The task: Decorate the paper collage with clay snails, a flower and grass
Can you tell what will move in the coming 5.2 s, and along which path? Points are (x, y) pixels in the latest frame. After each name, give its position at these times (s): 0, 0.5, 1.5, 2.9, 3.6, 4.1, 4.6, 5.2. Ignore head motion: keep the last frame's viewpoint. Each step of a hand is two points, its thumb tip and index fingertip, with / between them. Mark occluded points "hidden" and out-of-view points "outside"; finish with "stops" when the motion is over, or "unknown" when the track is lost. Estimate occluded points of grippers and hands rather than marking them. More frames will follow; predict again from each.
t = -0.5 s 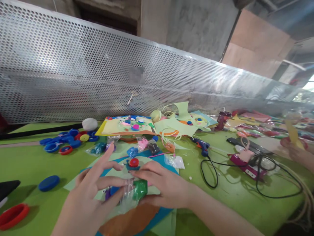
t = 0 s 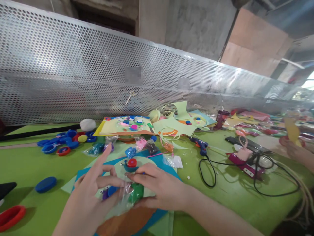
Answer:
small plastic bag of green clay: (134, 193) (136, 189) (167, 154) (162, 157) stops
right hand: (133, 212)/(125, 177) (136, 207)/(128, 173) (165, 150)/(165, 140) (137, 194)/(144, 185) (139, 198)/(133, 174) (138, 197)/(134, 170) (138, 190)/(131, 175) (141, 189)/(132, 179)

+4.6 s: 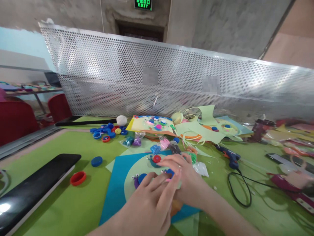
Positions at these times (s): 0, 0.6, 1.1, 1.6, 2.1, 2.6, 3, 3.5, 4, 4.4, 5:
thin piece of green clay: hidden hidden hidden hidden hidden (172, 191) (171, 191) (171, 192) (170, 193) (169, 189) (165, 186)
left hand: (162, 201)/(182, 170) (163, 198)/(181, 172) (164, 206)/(181, 172) (164, 205)/(169, 161) (166, 206)/(171, 162) (176, 204)/(159, 164) (173, 189)/(163, 166) (170, 185)/(153, 153) (170, 183)/(154, 151) (168, 178)/(151, 151) (166, 182)/(160, 155)
right hand: (166, 183)/(160, 167) (169, 182)/(162, 171) (165, 188)/(159, 173) (166, 196)/(159, 175) (166, 207)/(158, 176) (170, 201)/(164, 176) (168, 198)/(164, 179) (168, 206)/(169, 191) (169, 205)/(169, 193) (169, 197)/(169, 188) (176, 168)/(176, 181)

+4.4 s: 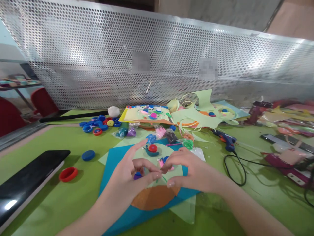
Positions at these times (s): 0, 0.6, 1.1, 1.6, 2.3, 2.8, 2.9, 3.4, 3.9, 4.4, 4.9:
left hand: (161, 169)/(144, 141) (161, 171)/(154, 145) (159, 172)/(154, 151) (159, 172)/(153, 149) (159, 173)/(153, 151) (156, 173)/(153, 152) (155, 173)/(152, 151) (153, 171)/(151, 152) (151, 173)/(151, 154) (147, 168)/(150, 148) (143, 179)/(152, 148)
right hand: (163, 187)/(163, 178) (170, 157)/(171, 169) (171, 157)/(173, 169) (170, 159)/(173, 170) (172, 159)/(173, 169) (171, 160)/(172, 171) (171, 161)/(172, 171) (175, 178)/(154, 159) (170, 185)/(151, 162) (170, 183)/(151, 164) (171, 183)/(149, 165)

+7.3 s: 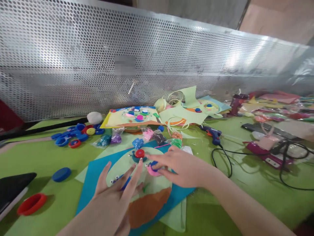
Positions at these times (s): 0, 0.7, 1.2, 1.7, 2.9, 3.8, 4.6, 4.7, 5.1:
small plastic bag of green clay: (177, 142) (176, 143) (158, 155) (149, 171) (146, 185) (156, 169) (162, 151) stops
thin piece of green clay: hidden hidden hidden hidden hidden (137, 165) (138, 173) (138, 174) hidden
left hand: (120, 211)/(143, 165) (123, 179)/(134, 151) (132, 175)/(137, 153) (124, 174)/(133, 163) (129, 177)/(122, 148) (125, 161)/(123, 143) (138, 173)/(137, 156) (139, 175)/(140, 156) (140, 174)/(141, 152)
right hand: (161, 170)/(146, 156) (175, 148)/(172, 138) (160, 158)/(153, 145) (151, 165)/(145, 166) (150, 171)/(143, 176) (152, 155)/(160, 167) (144, 189)/(137, 170) (141, 193)/(132, 174) (146, 182)/(137, 180)

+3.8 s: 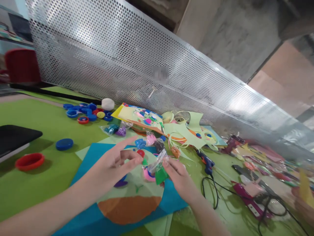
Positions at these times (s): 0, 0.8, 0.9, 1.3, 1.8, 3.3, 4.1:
small plastic bag of green clay: (160, 172) (170, 159) stops
thin piece of green clay: (145, 162) (144, 169) (144, 170) hidden hidden hidden hidden
left hand: (140, 154)/(136, 137) (147, 169)/(147, 154) (147, 170)/(147, 154) (151, 170)/(148, 151) (141, 173)/(141, 155) (142, 213)/(168, 179) (143, 214)/(170, 185)
right hand: (162, 158)/(162, 172) (143, 187)/(143, 166) (141, 189)/(139, 168) (152, 180)/(145, 175) (146, 184)/(146, 163) (143, 193)/(138, 174) (145, 192)/(141, 178)

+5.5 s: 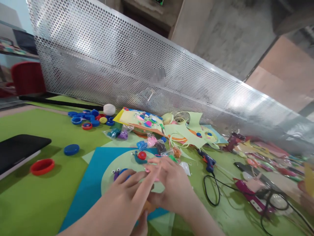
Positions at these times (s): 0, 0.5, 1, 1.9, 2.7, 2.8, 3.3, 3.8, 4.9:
left hand: (136, 209)/(168, 166) (138, 211)/(170, 179) (139, 210)/(169, 179) (140, 208)/(167, 173) (140, 209)/(170, 174) (139, 208)/(169, 173) (141, 214)/(168, 171) (145, 212)/(172, 177) (157, 177)/(150, 164)
right hand: (146, 188)/(144, 167) (142, 195)/(137, 168) (146, 192)/(139, 168) (143, 195)/(139, 174) (144, 198)/(140, 170) (145, 195)/(142, 168) (149, 196)/(142, 170) (147, 193)/(140, 170) (152, 200)/(149, 174)

